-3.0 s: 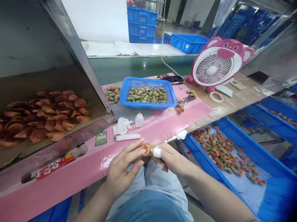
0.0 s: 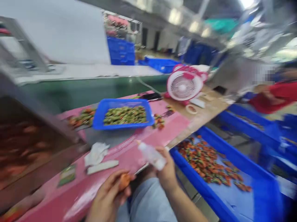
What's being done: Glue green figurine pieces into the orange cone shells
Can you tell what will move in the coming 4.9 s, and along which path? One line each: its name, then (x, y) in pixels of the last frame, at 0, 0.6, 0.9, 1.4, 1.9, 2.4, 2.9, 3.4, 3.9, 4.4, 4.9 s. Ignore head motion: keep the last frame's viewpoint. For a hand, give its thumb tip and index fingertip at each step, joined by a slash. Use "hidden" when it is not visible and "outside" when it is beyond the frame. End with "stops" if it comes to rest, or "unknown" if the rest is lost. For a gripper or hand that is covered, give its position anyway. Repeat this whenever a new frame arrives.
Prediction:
translucent glue bottle: (153, 156) (147, 178) (144, 190) (139, 200) (140, 199) (140, 199) (139, 198) stops
orange cone shell: hidden (121, 184) (120, 184) (123, 190) (123, 191) (123, 191) (123, 191) (123, 190) (124, 190) (124, 190) (122, 189)
right hand: (150, 161)/(148, 152) (161, 182)/(159, 167) (158, 199)/(157, 177) (151, 215)/(153, 186) (152, 211)/(153, 184) (152, 208)/(153, 185) (152, 205)/(152, 186) (153, 203)/(152, 187) (153, 203)/(153, 184) (152, 204)/(150, 185) (153, 203)/(151, 187)

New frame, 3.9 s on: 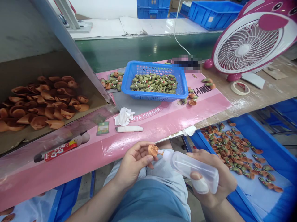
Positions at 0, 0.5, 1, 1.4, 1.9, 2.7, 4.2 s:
right hand: (189, 173)/(191, 157) (188, 174)/(188, 157) (188, 173)/(188, 158) (190, 171)/(189, 159) (188, 167)/(188, 156) (189, 167)/(190, 156) (188, 170)/(188, 160)

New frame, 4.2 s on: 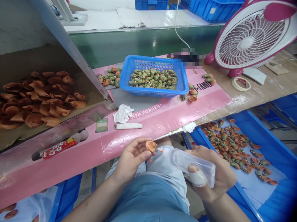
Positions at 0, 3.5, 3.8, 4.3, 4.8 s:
translucent glue bottle: (191, 165) (145, 108) stops
orange cone shell: (151, 146) (144, 136) (152, 140) (149, 143) (151, 142)
green figurine piece: hidden (174, 105) (162, 141) (154, 142) (155, 143)
left hand: (152, 151)/(151, 141) (145, 142)/(144, 134) (153, 144)/(154, 135) (153, 149)/(152, 137) (155, 149)/(154, 136)
right hand: (188, 167)/(189, 157) (182, 107)/(178, 100) (174, 146)/(162, 139) (173, 149)/(155, 143) (172, 150)/(155, 144)

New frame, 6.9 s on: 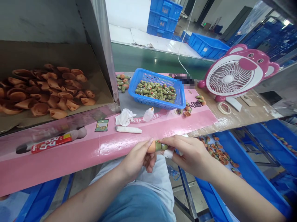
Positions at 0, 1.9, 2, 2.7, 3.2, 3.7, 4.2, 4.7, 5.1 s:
orange cone shell: (152, 147) hidden (168, 152) (160, 159) (161, 160) (156, 157) (157, 158) (158, 160) (156, 157)
green figurine piece: (161, 146) hidden (178, 152) (168, 160) (169, 161) (163, 160) (164, 159) (165, 162) (164, 158)
right hand: (171, 149)/(161, 143) (186, 169)/(180, 160) (183, 166)/(177, 155) (175, 168)/(169, 161) (174, 168)/(169, 160) (170, 165)/(166, 160) (169, 167)/(163, 157) (170, 169)/(165, 161) (169, 164)/(164, 156)

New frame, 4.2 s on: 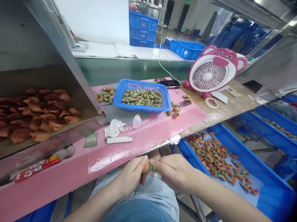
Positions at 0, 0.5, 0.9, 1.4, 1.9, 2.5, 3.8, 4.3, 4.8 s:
orange cone shell: (146, 166) (147, 168) (146, 165) (146, 156) (146, 158) (147, 157) (148, 163) (150, 160) (150, 162)
green figurine piece: (152, 166) (153, 168) (152, 164) (155, 155) (156, 159) (155, 161) (159, 168) (157, 165) (157, 162)
left hand: (148, 155)/(147, 178) (149, 156)/(148, 179) (147, 153)/(149, 168) (147, 157)/(149, 158) (149, 158)/(148, 161) (150, 157)/(150, 161) (152, 170)/(153, 166) (151, 160)/(153, 163) (147, 158)/(152, 161)
right hand: (158, 173)/(151, 164) (158, 175)/(153, 167) (157, 170)/(151, 163) (156, 153)/(158, 154) (157, 160)/(159, 163) (156, 164)/(156, 164) (156, 182)/(158, 168) (159, 169)/(159, 170) (159, 164)/(161, 170)

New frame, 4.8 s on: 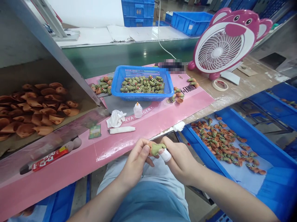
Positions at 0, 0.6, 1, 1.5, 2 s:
orange cone shell: (152, 149) (152, 154) (154, 155) (152, 157) (150, 159)
green figurine piece: (159, 149) (157, 150) (160, 150) (161, 151) (160, 158)
left hand: (148, 146)/(154, 148) (153, 156)/(150, 151) (154, 155)/(151, 153) (151, 151)/(155, 161) (149, 148)/(153, 165)
right hand: (160, 151)/(163, 156) (160, 146)/(163, 159) (161, 156)/(159, 151) (158, 158)/(163, 153) (154, 164)/(162, 161)

